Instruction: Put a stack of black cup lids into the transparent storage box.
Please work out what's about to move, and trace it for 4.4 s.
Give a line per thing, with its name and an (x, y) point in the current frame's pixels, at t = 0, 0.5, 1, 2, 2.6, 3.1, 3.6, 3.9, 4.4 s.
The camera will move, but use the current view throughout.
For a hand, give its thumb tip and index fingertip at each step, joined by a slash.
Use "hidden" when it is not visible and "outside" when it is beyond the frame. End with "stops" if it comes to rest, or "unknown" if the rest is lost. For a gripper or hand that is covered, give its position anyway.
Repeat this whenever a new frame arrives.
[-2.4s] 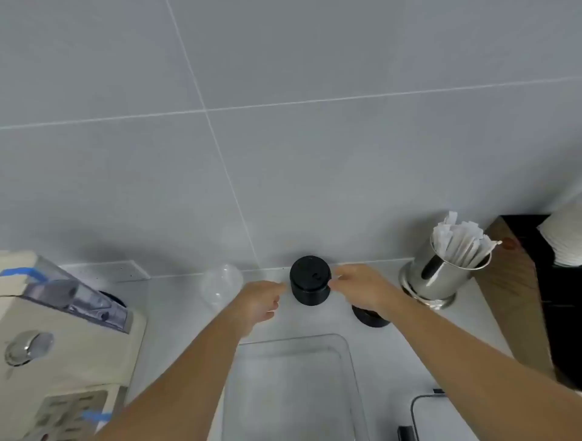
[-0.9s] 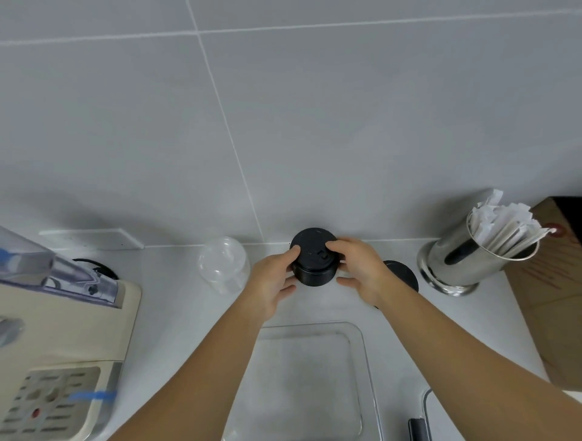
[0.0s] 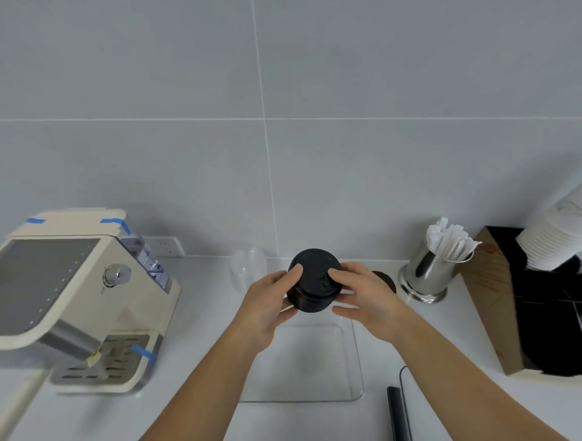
stack of black cup lids: (314, 280) (310, 333) (297, 351) (317, 343) (327, 343) (331, 341) (330, 342) (330, 342) (329, 346)
left hand: (302, 268)/(305, 276) (306, 327)/(303, 325) (301, 345)/(292, 345) (308, 345)/(312, 328) (318, 349)/(322, 339) (322, 344)/(332, 334) (317, 343)/(325, 337) (313, 342)/(322, 338) (295, 320)/(300, 322)
right hand: (327, 272)/(328, 271) (326, 329)/(321, 321) (316, 350)/(315, 338) (328, 349)/(325, 336) (347, 337)/(343, 331) (357, 351)/(346, 337) (356, 349)/(354, 334) (355, 347)/(356, 333) (375, 331)/(374, 323)

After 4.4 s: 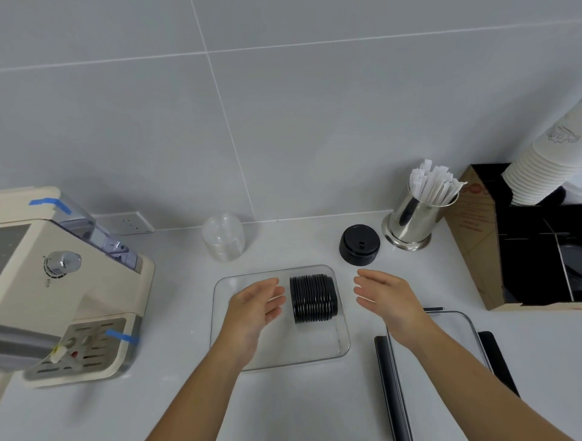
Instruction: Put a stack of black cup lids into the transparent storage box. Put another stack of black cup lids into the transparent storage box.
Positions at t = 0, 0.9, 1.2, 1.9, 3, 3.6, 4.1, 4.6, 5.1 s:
stack of black cup lids: (359, 245) (359, 245) (360, 244) (361, 244) (328, 248) (311, 285) (313, 324) (314, 330) (317, 331)
left hand: (274, 282)/(280, 283) (342, 231)/(341, 234) (354, 236)/(349, 242) (351, 236)/(352, 240) (311, 251)/(304, 239) (295, 318)/(293, 277) (302, 326)/(296, 305) (297, 322)/(296, 325) (305, 327)/(302, 336)
right hand: (357, 282)/(356, 274) (382, 246)/(385, 244) (375, 242)/(379, 242) (374, 241)/(373, 237) (348, 253)/(348, 234) (328, 298)/(324, 268) (330, 338)/(312, 306) (330, 350)/(312, 322) (335, 350)/(316, 323)

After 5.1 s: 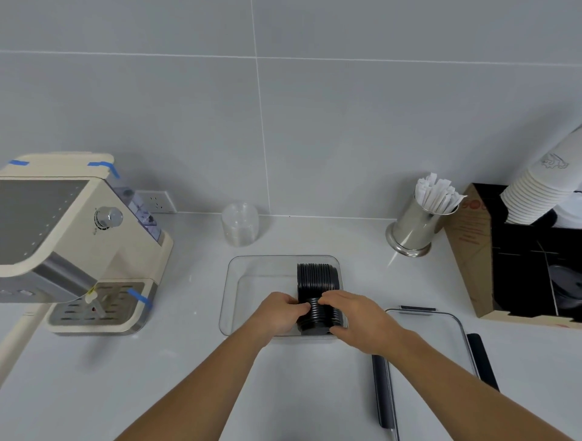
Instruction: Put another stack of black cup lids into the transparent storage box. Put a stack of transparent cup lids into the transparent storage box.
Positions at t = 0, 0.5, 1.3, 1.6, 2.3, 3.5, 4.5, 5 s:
left hand: (308, 306)/(305, 313) (306, 308)/(299, 316) (278, 305)/(281, 303) (224, 296)/(236, 297) (170, 274)/(181, 275) (228, 214)/(232, 220) (218, 212)/(223, 217) (216, 219)/(221, 221)
right hand: (334, 327)/(319, 303) (331, 320)/(322, 298) (343, 313)/(335, 303) (353, 293)/(342, 290) (295, 239)/(288, 244) (248, 212)/(249, 217) (241, 200)/(247, 211) (241, 207)/(245, 213)

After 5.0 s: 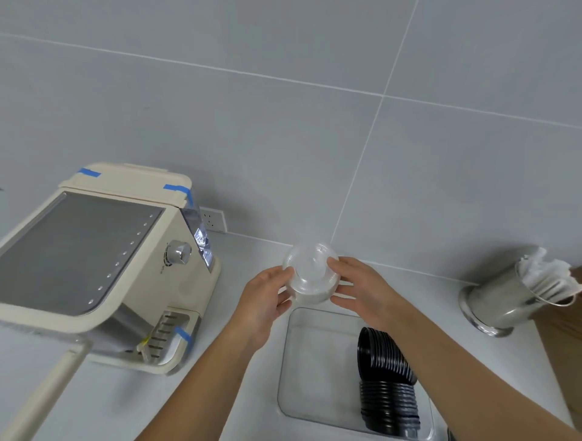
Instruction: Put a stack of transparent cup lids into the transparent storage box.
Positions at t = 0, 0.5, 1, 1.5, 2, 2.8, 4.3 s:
stack of transparent cup lids: (311, 273) (328, 334) (322, 350) (319, 352) stops
left hand: (291, 269)/(293, 269) (318, 352)/(304, 336) (322, 373)/(322, 365) (322, 369)/(299, 355) (318, 371)/(308, 358) (313, 373)/(312, 373) (402, 400)/(386, 404)
right hand: (325, 261)/(322, 264) (339, 321)/(328, 317) (327, 333)/(322, 334) (324, 337)/(317, 339) (329, 347)/(314, 339) (337, 350)/(329, 351) (405, 419)/(407, 378)

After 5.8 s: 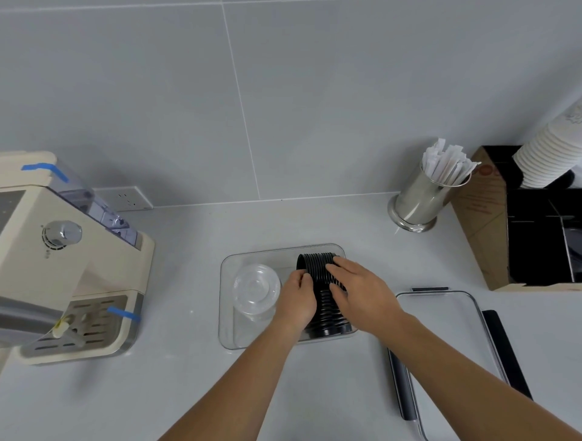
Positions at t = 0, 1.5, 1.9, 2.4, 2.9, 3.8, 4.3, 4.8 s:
left hand: (308, 274)/(317, 275) (306, 284)/(315, 294) (245, 299)/(249, 288) (213, 320)/(213, 325) (221, 324)/(229, 317) (221, 323)/(230, 316) (224, 318)/(226, 302) (223, 318)/(225, 303)
right hand: (334, 287)/(330, 267) (335, 279)/(332, 258) (306, 278)/(301, 266) (275, 297)/(285, 299) (269, 302)/(270, 300) (261, 284)/(265, 290) (261, 284)/(264, 291) (260, 280)/(258, 285)

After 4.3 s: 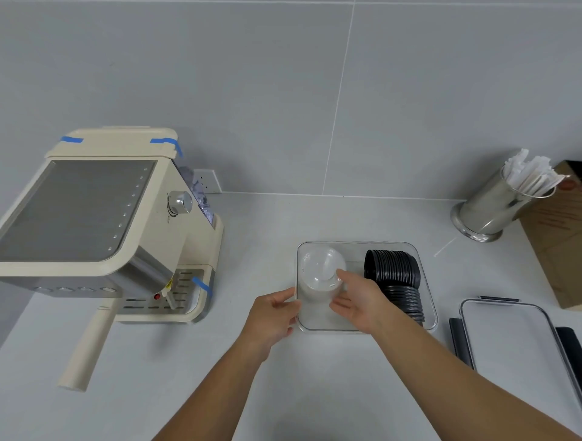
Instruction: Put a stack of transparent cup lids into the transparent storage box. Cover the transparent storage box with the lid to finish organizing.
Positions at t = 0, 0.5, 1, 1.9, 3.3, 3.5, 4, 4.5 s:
clear box lid with black clips: (519, 362) (519, 362) (519, 362) (519, 362) (517, 378) (513, 377) (533, 374) (523, 338)
left hand: (302, 300)/(300, 285) (302, 299)/(299, 286) (303, 302)/(300, 290) (320, 313)/(333, 313) (482, 375)/(483, 366) (481, 379)/(485, 377) (498, 377)/(503, 374) (493, 362)/(488, 343)
right hand: (333, 273)/(333, 280) (331, 270)/(330, 274) (332, 267)/(336, 274) (447, 290)/(428, 283) outside outside outside outside

